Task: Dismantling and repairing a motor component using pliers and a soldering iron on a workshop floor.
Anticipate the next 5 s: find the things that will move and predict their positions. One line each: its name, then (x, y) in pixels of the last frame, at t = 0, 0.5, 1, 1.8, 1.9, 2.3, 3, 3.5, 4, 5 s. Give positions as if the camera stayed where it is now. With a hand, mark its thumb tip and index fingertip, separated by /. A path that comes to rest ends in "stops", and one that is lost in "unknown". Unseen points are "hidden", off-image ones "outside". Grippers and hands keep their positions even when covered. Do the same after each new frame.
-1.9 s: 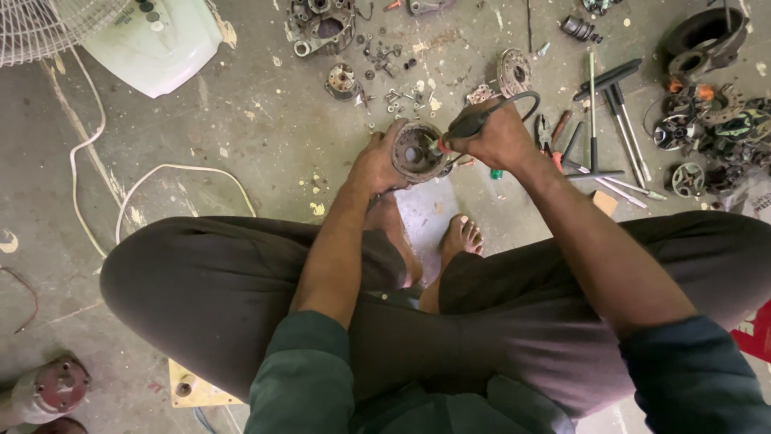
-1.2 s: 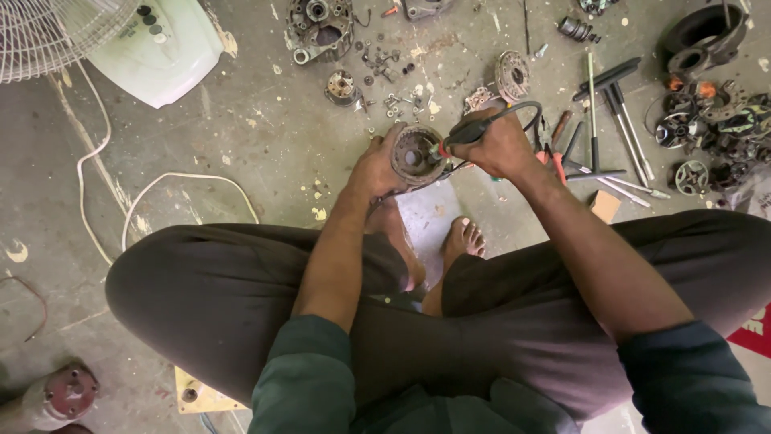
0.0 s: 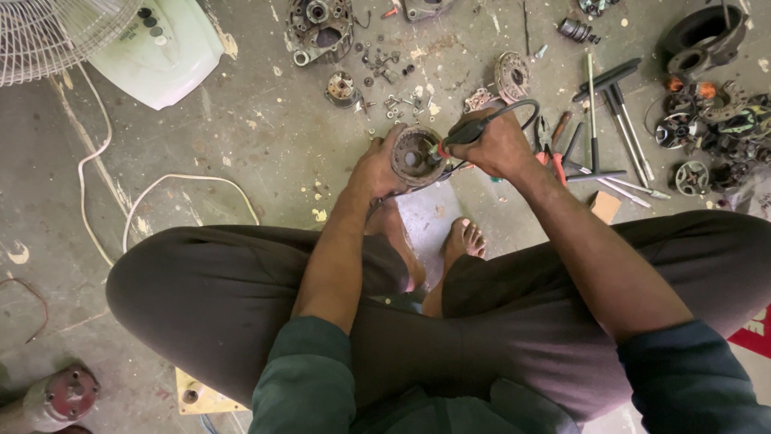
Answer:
round metal motor housing: (418, 156) (418, 155) (418, 155) (420, 157) (417, 159) (418, 158) (416, 159) (409, 148) (426, 141) (426, 141)
black and red soldering iron: (463, 135) (463, 135) (462, 135) (470, 134) (468, 128) (460, 129) (498, 119) (730, 62) outside outside
red-handled pliers: (548, 152) (548, 152) (548, 152) (548, 152) (548, 152) (548, 152) (548, 152) (548, 152) (548, 152) (542, 127)
left hand: (406, 195)/(400, 122) (406, 193)/(399, 122) (406, 194)/(400, 122) (406, 193)/(397, 123) (406, 193)/(398, 124) (408, 194)/(398, 124) (404, 194)/(398, 126) (406, 190)/(385, 118) (490, 137)/(481, 110) (526, 127)/(523, 137)
right hand: (449, 151)/(457, 140) (447, 153)/(457, 140) (448, 153)/(454, 140) (450, 149)/(457, 140) (448, 142)/(455, 132) (438, 139)/(447, 131) (480, 132)/(485, 117) (729, 61)/(748, 43) outside outside

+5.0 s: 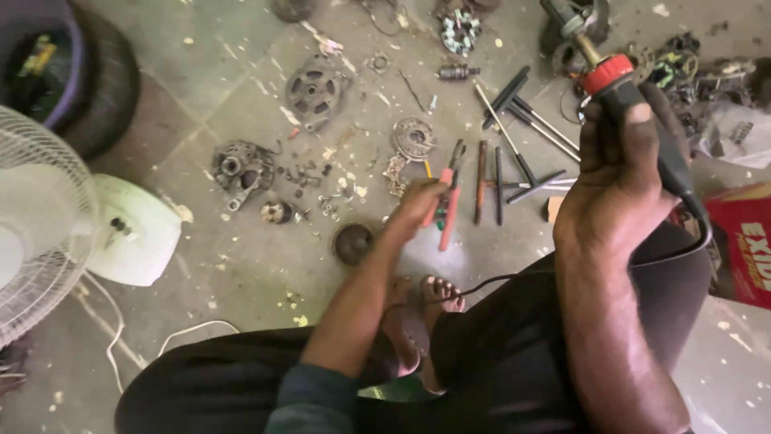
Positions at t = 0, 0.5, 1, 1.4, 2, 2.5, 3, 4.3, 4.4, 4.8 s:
black and red soldering iron: (626, 102) (563, 102) (479, 133) (509, 188) (522, 257) (510, 256) (510, 256) (497, 263) stops
red-handled pliers: (447, 193) (259, 239) (237, 223) (321, 216) (328, 219) (333, 229) (329, 214) (339, 220) stops
left hand: (446, 186)/(450, 193) (273, 255)/(255, 250) (258, 237)/(253, 212) (332, 236)/(334, 206) (334, 232)/(331, 209) (341, 239)/(334, 214) (328, 230)/(343, 203) (338, 234)/(364, 209) stops
right hand: (644, 118)/(655, 90) (595, 121)/(593, 80) (488, 142)/(498, 112) (521, 204)/(536, 179) (530, 269)/(544, 248) (514, 266)/(527, 246) (517, 265)/(527, 248) (496, 268)/(505, 250) stops

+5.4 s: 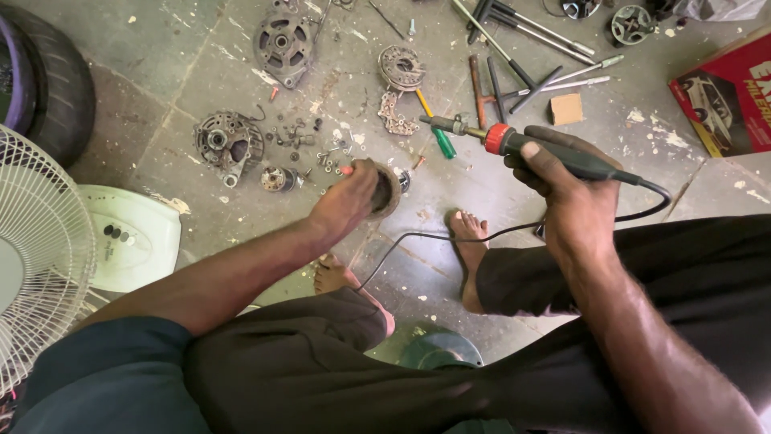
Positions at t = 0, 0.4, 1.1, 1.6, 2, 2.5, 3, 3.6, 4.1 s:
black and red soldering iron: (532, 147) (535, 145) (531, 146) (526, 145) (525, 143) (520, 141) (520, 140) (501, 142) (480, 155)
red-handled pliers: (353, 176) (347, 177) (338, 171) (337, 175) (344, 195) (346, 183) (344, 189) (324, 197) (268, 185)
left hand: (350, 202)/(355, 180) (344, 205)/(346, 183) (338, 200)/(339, 177) (331, 195)/(334, 170) (347, 200)/(337, 197) (334, 196)/(327, 196) (341, 193)/(326, 204) (323, 213)/(310, 219) (267, 208)/(261, 195)
right hand: (529, 152)/(531, 133) (533, 150)/(536, 130) (527, 148)/(530, 130) (523, 148)/(526, 132) (521, 146)/(523, 128) (516, 143)/(521, 125) (516, 142)/(519, 125) (498, 143)/(501, 127) (474, 161)/(479, 143)

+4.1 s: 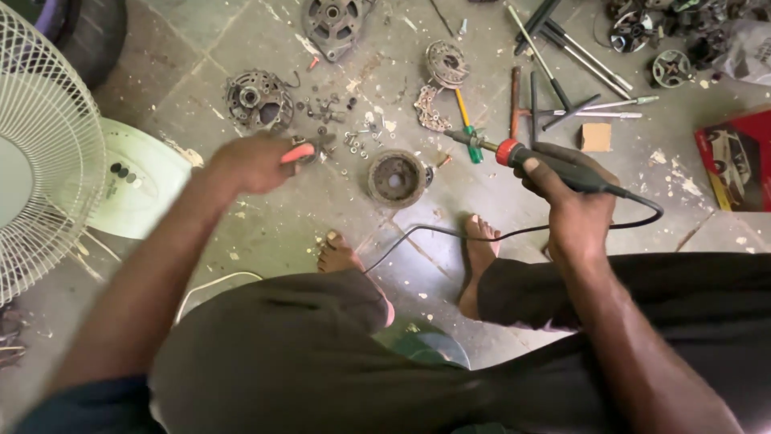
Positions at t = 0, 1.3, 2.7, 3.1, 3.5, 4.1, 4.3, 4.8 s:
round metal motor housing: (396, 178) (407, 190) (428, 164) (428, 167) (427, 164) (403, 169) (399, 166) (397, 167)
black and red soldering iron: (537, 162) (625, 126) (519, 157) (566, 161) (559, 159) (473, 162) (468, 163) (466, 163)
red-handled pliers: (299, 152) (299, 209) stops
left hand: (294, 175)/(289, 161) (429, 221)/(379, 171) (431, 186)/(425, 124) (437, 192)/(435, 115) (433, 187)/(427, 121) (419, 186)/(390, 127) (419, 184)/(384, 122) (414, 187)/(382, 122)
right hand: (532, 166)/(537, 149) (616, 142)/(632, 118) (511, 164)/(515, 150) (566, 165)/(563, 157) (565, 162)/(560, 154) (466, 172)/(465, 155) (462, 169)/(460, 154) (461, 169)/(459, 154)

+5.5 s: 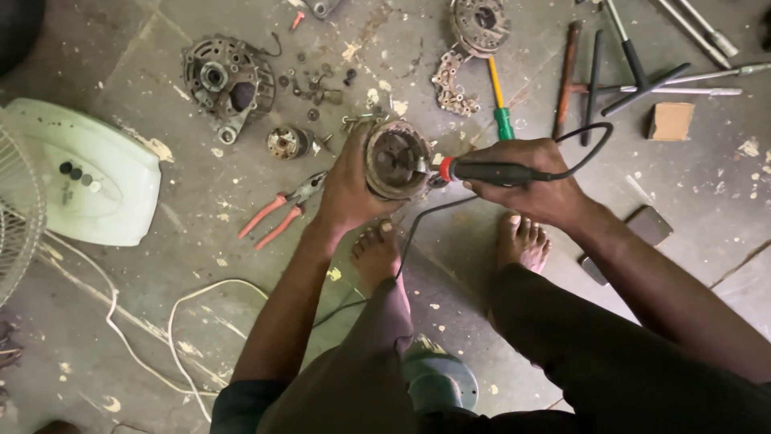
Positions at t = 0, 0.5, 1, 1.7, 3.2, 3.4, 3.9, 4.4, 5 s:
round metal motor housing: (398, 159) (405, 162) (409, 159) (406, 164) (414, 180) stops
black and red soldering iron: (482, 172) (477, 172) (489, 172) (479, 165) (483, 185) (481, 183) (480, 191) (479, 203) (477, 194)
left hand: (411, 195)/(366, 121) (420, 195)/(377, 120) (424, 197)/(388, 122) (416, 202)/(378, 124) (417, 207)/(402, 151) stops
right hand: (472, 186)/(461, 164) (473, 189)/(457, 166) (484, 186)/(471, 163) (474, 184)/(458, 159) (478, 199)/(464, 179) (475, 199)/(463, 180) (476, 205)/(460, 184) (477, 218)/(459, 192) (464, 205)/(463, 185)

